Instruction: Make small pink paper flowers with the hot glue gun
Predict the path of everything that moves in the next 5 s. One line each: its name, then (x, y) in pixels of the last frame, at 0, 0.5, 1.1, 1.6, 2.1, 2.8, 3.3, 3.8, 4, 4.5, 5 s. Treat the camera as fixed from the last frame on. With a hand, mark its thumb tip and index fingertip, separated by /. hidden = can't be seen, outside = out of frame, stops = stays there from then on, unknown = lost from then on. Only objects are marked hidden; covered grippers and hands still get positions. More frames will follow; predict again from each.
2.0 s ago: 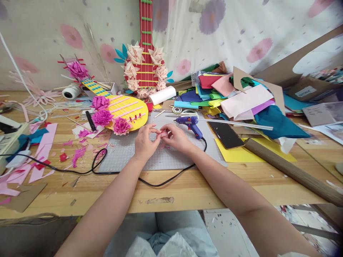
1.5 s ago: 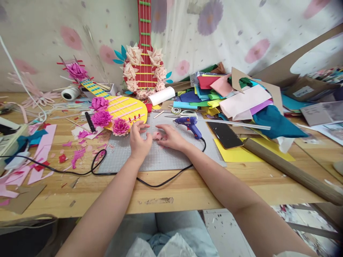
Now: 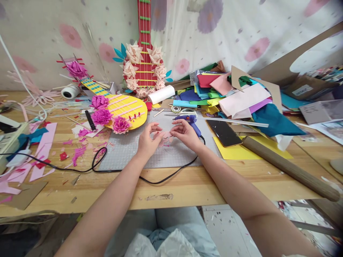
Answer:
blue hot glue gun: (189, 120) (189, 120) (189, 120) (177, 128) (177, 128) (178, 127) (181, 127) (185, 122) stops
pink paper petal: (166, 134) (159, 130) (152, 130) (153, 130) (153, 130) (153, 130) (152, 130) (150, 128) (150, 128) (149, 128) (157, 132)
left hand: (163, 133)/(159, 125) (160, 131)/(152, 125) (153, 130)/(142, 121) (153, 129)/(142, 123) (153, 129)/(142, 123) (154, 130)/(143, 123) (153, 128)/(142, 123) (150, 127)/(140, 122) (151, 128)/(140, 121) (150, 127)/(140, 120) (156, 132)/(155, 123)
right hand: (170, 132)/(173, 125) (191, 138)/(197, 141) (181, 126)/(182, 127) (170, 135)/(168, 131) (170, 135)/(167, 130) (170, 134)/(168, 130) (174, 132)/(174, 129) unknown

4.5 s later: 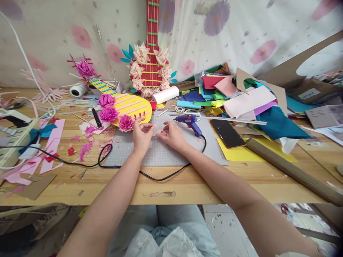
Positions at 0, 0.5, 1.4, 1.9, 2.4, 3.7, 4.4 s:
small pink paper flower: (161, 134) (165, 132) (168, 135) (168, 135) (168, 134) (164, 132) (162, 129)
pink paper petal: (154, 126) (162, 131) hidden hidden hidden hidden hidden
left hand: (155, 126)/(145, 119) (161, 131)/(160, 122) (165, 135)/(170, 129) (161, 138)/(168, 128) (165, 134)/(162, 125) (162, 131)/(153, 124) (159, 129)/(149, 125)
right hand: (157, 135)/(162, 125) (166, 136)/(165, 124) (170, 139)/(164, 125) (169, 138)/(165, 124) (169, 137)/(163, 122) (168, 136)/(160, 118) (162, 131)/(167, 114)

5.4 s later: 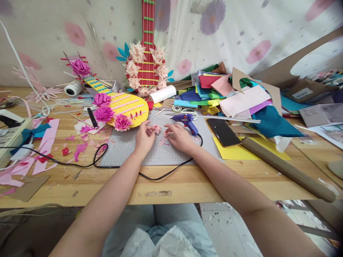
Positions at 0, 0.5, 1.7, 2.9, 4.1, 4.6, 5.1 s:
blue hot glue gun: (186, 119) (186, 119) (186, 119) (189, 116) (177, 127) (177, 127) (184, 122)
small pink paper flower: (156, 129) (162, 138) stops
pink paper petal: (166, 134) (166, 131) (165, 130) (161, 133) (152, 128) stops
left hand: (154, 132)/(152, 122) (164, 132)/(155, 121) (168, 131)/(160, 124) (160, 132)/(158, 128) (154, 127)/(143, 119) stops
right hand: (170, 137)/(164, 128) (167, 129)/(170, 123) (166, 128)/(169, 125) (185, 121)/(186, 121) (171, 134)/(172, 127) (170, 133)/(168, 128) unknown

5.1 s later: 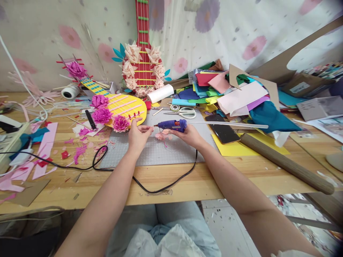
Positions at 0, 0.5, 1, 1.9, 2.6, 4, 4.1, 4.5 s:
blue hot glue gun: (182, 121) (187, 116) stops
small pink paper flower: (160, 136) (160, 136) (160, 136) (163, 132) (165, 131) (163, 130) (162, 130) (157, 127)
pink paper petal: (152, 128) (151, 127) (148, 124) (160, 130) hidden hidden hidden hidden
left hand: (153, 128)/(143, 119) (152, 127)/(142, 119) (148, 124)/(138, 118) (159, 131)/(158, 123) (159, 132)/(160, 123) (151, 136)/(151, 117) (149, 134)/(146, 116) (146, 134)/(143, 117)

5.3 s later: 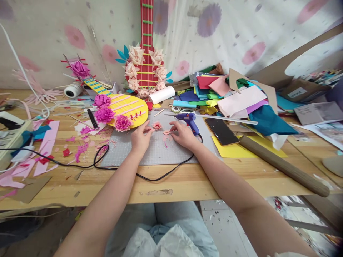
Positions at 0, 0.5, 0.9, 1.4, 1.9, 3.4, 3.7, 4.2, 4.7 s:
blue hot glue gun: (189, 119) (189, 119) (189, 119) (188, 118) (180, 126) (180, 126) (187, 119) stops
pink paper petal: (167, 132) (167, 132) (163, 132) (157, 131) (155, 129) (157, 130) (154, 128) (150, 126) (149, 126)
left hand: (153, 129)/(151, 122) (158, 129)/(157, 124) (163, 132)/(158, 127) (159, 130)/(150, 125) (156, 128)/(145, 125) (159, 129)/(147, 125) (156, 128)/(145, 124) (151, 125)/(141, 123) (151, 125)/(141, 123)
right hand: (173, 134)/(169, 126) (170, 131)/(169, 123) (167, 134)/(160, 128) (185, 125)/(191, 122) (174, 132)/(177, 135) (173, 131)/(175, 132) (180, 123)/(184, 125) (183, 135)/(188, 129) (158, 128)/(153, 121)

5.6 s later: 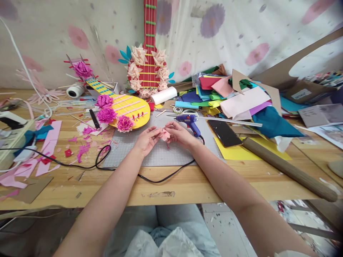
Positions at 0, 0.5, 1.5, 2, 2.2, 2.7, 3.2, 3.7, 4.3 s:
small pink paper flower: (166, 135) (173, 144) (175, 133) (169, 134) (166, 133) (168, 132) (167, 135) (169, 135) (170, 133)
left hand: (159, 130)/(156, 127) (157, 130)/(153, 128) (155, 128)/(151, 124) (161, 133)/(158, 130) (161, 132)/(159, 129) (160, 132)/(158, 129) (163, 134)/(160, 129) (163, 136)/(160, 130) (165, 135)/(166, 131)
right hand: (165, 129)/(166, 126) (167, 128)/(166, 127) (176, 133)/(173, 127) (168, 132)/(164, 125) (168, 128)/(166, 124) (165, 134)/(165, 128) (167, 140)/(164, 134) (169, 138)/(165, 133) (170, 136)/(166, 131)

